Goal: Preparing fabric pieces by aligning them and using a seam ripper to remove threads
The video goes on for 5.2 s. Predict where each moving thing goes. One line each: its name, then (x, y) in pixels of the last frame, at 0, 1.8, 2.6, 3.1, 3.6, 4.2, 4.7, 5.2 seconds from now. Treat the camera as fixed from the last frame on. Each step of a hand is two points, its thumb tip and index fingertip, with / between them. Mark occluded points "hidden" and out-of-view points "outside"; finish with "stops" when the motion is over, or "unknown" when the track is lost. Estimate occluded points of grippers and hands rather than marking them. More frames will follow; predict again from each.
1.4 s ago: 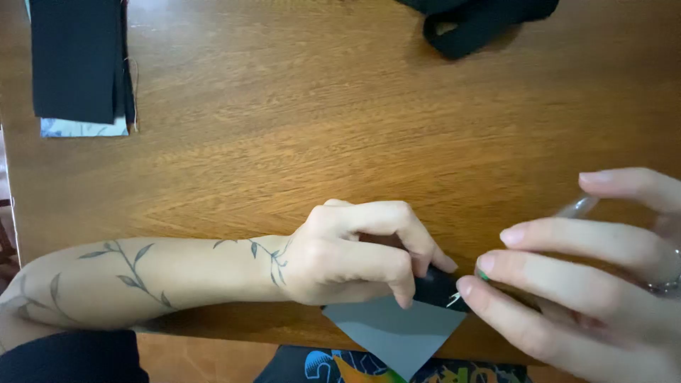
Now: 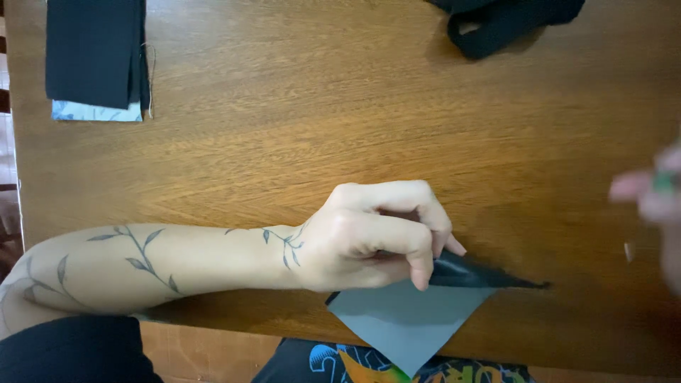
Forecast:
gray and black stitched fabric piece: (415, 306) (440, 300) (453, 324) (457, 329) (446, 321) (423, 311) stops
green seam ripper with clear handle: (664, 183) (649, 118) (649, 118) (649, 118) (587, 193) (500, 299) (548, 294) (522, 295)
left hand: (437, 259)/(413, 287) (425, 256)/(458, 256) (447, 286)/(457, 295) (453, 301)/(452, 302) (442, 288)/(432, 298) (458, 272)/(452, 274) (456, 281)/(470, 291) (453, 278)/(458, 285)
right hand: (662, 189)/(619, 184) (672, 179)/(670, 207) unknown

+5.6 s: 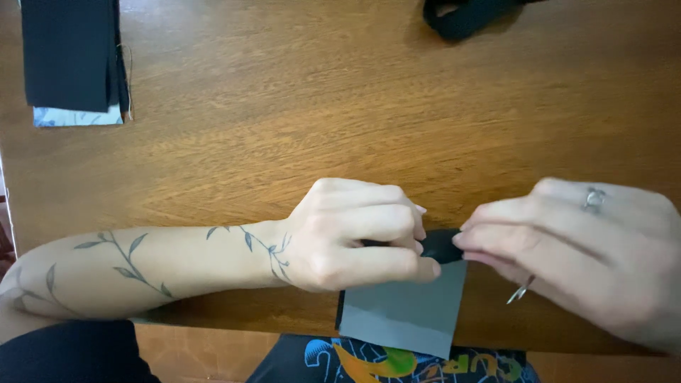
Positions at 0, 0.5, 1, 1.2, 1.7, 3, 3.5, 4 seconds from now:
gray and black stitched fabric piece: (406, 293) (404, 289) (404, 286) (400, 291) (400, 291) (409, 278) (403, 276) (404, 271)
green seam ripper with clear handle: (531, 281) (515, 271) (512, 194) (542, 175) (538, 294) (578, 285) (559, 284) (565, 289)
left hand: (428, 251)/(433, 264) (426, 238)/(431, 254) (426, 242)/(431, 252) (422, 245)/(424, 261) (425, 238)/(425, 260) (437, 246)/(450, 195) (436, 260)/(440, 200) (440, 233)/(461, 181)
right hand: (477, 255)/(464, 233) (478, 241)/(469, 218) (471, 170)/(460, 157) (490, 176)/(463, 159) (486, 260)/(457, 225) (508, 242)/(486, 204) (479, 258)/(466, 214) (492, 240)/(471, 205)

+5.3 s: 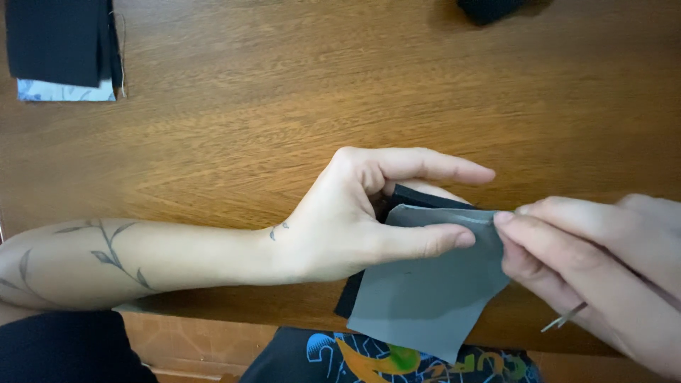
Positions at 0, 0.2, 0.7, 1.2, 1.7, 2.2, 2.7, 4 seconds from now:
green seam ripper with clear handle: (582, 307) (581, 303) (579, 285) (558, 294) (522, 273) (540, 259) (519, 282) (515, 314)
left hand: (465, 242)/(489, 177) (464, 242)/(489, 179) (465, 243)/(490, 178) (437, 213)/(476, 134) (438, 222)/(460, 123) (437, 221)/(456, 121) (430, 196)/(461, 126) (430, 186)/(466, 126)
right hand: (517, 251)/(502, 203) (511, 243)/(504, 198) (511, 233)/(512, 205) (492, 246)/(479, 216) (462, 219)/(454, 193) (484, 215)/(474, 190) (461, 231)/(451, 196) (493, 261)/(443, 237)

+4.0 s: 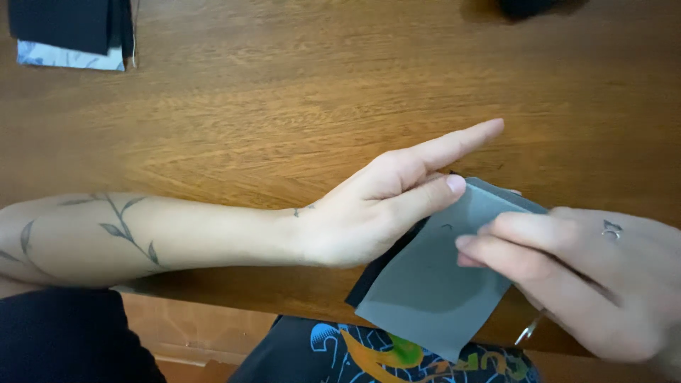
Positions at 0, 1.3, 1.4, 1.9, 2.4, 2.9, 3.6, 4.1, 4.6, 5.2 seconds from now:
gray and black stitched fabric piece: (442, 266) (433, 255) (437, 257) (439, 257) (433, 256) (422, 279) (472, 303) (468, 300) (473, 301) (498, 325)
green seam ripper with clear handle: (538, 317) (463, 308) (501, 320) (476, 317) (483, 329) (428, 286) (615, 204) (586, 197) outside outside
left hand: (458, 183)/(496, 124) (454, 176)/(505, 129) (454, 178)/(503, 132) (458, 180)/(513, 135) (448, 175)/(503, 134) (448, 176)/(506, 135) outside/(482, 376) (439, 374)/(430, 352) (440, 372)/(437, 352) outside/(448, 370)
right hand: (517, 262)/(465, 235) (449, 273)/(437, 255) (470, 276)/(459, 255) (456, 265)/(419, 256) (446, 267)/(434, 255) (408, 235)/(410, 230) (537, 178)/(533, 167) (527, 182)/(510, 177) (619, 169)/(571, 141) outside

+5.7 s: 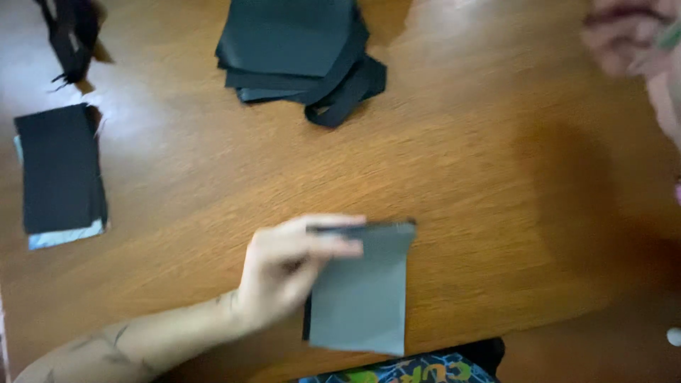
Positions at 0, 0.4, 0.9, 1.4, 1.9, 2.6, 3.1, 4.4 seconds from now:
gray and black stitched fabric piece: (360, 283) (344, 276) (329, 288) (315, 292) stops
green seam ripper with clear handle: (666, 38) (448, 182) (420, 191) (400, 199) (388, 196) (393, 191) (383, 199) (374, 199)
left hand: (329, 245)/(360, 258) (334, 239)/(331, 193) (333, 233)/(343, 217) (329, 237)/(348, 219) (327, 234)/(345, 220) (333, 252)/(344, 234) (338, 256)/(347, 216) (337, 256)/(348, 207)
right hand: (672, 8)/(620, 16) (417, 209)/(394, 187) (398, 221)/(379, 198) (390, 212)/(367, 221) (371, 204)/(358, 213) (396, 181)/(365, 208) (380, 216)/(355, 213) (371, 201)/(352, 216)

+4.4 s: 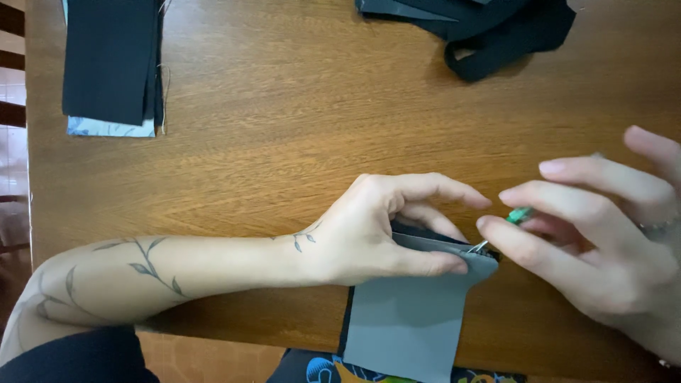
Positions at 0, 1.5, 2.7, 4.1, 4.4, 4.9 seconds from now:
gray and black stitched fabric piece: (411, 302) (457, 324) (418, 306) (417, 309) (420, 308) (422, 320)
green seam ripper with clear handle: (530, 209) (549, 298) (577, 298) (535, 278) (530, 276) (567, 292)
left hand: (461, 269)/(484, 207) (468, 301)/(481, 273) (463, 286)/(470, 273) (467, 286)/(475, 269) (467, 284)/(476, 265) (473, 298)/(484, 281)
right hand: (526, 211)/(484, 219) (511, 283)/(499, 288) (577, 308)/(555, 298) (541, 270)/(514, 258) (541, 278)/(517, 258) (580, 300)/(569, 264)

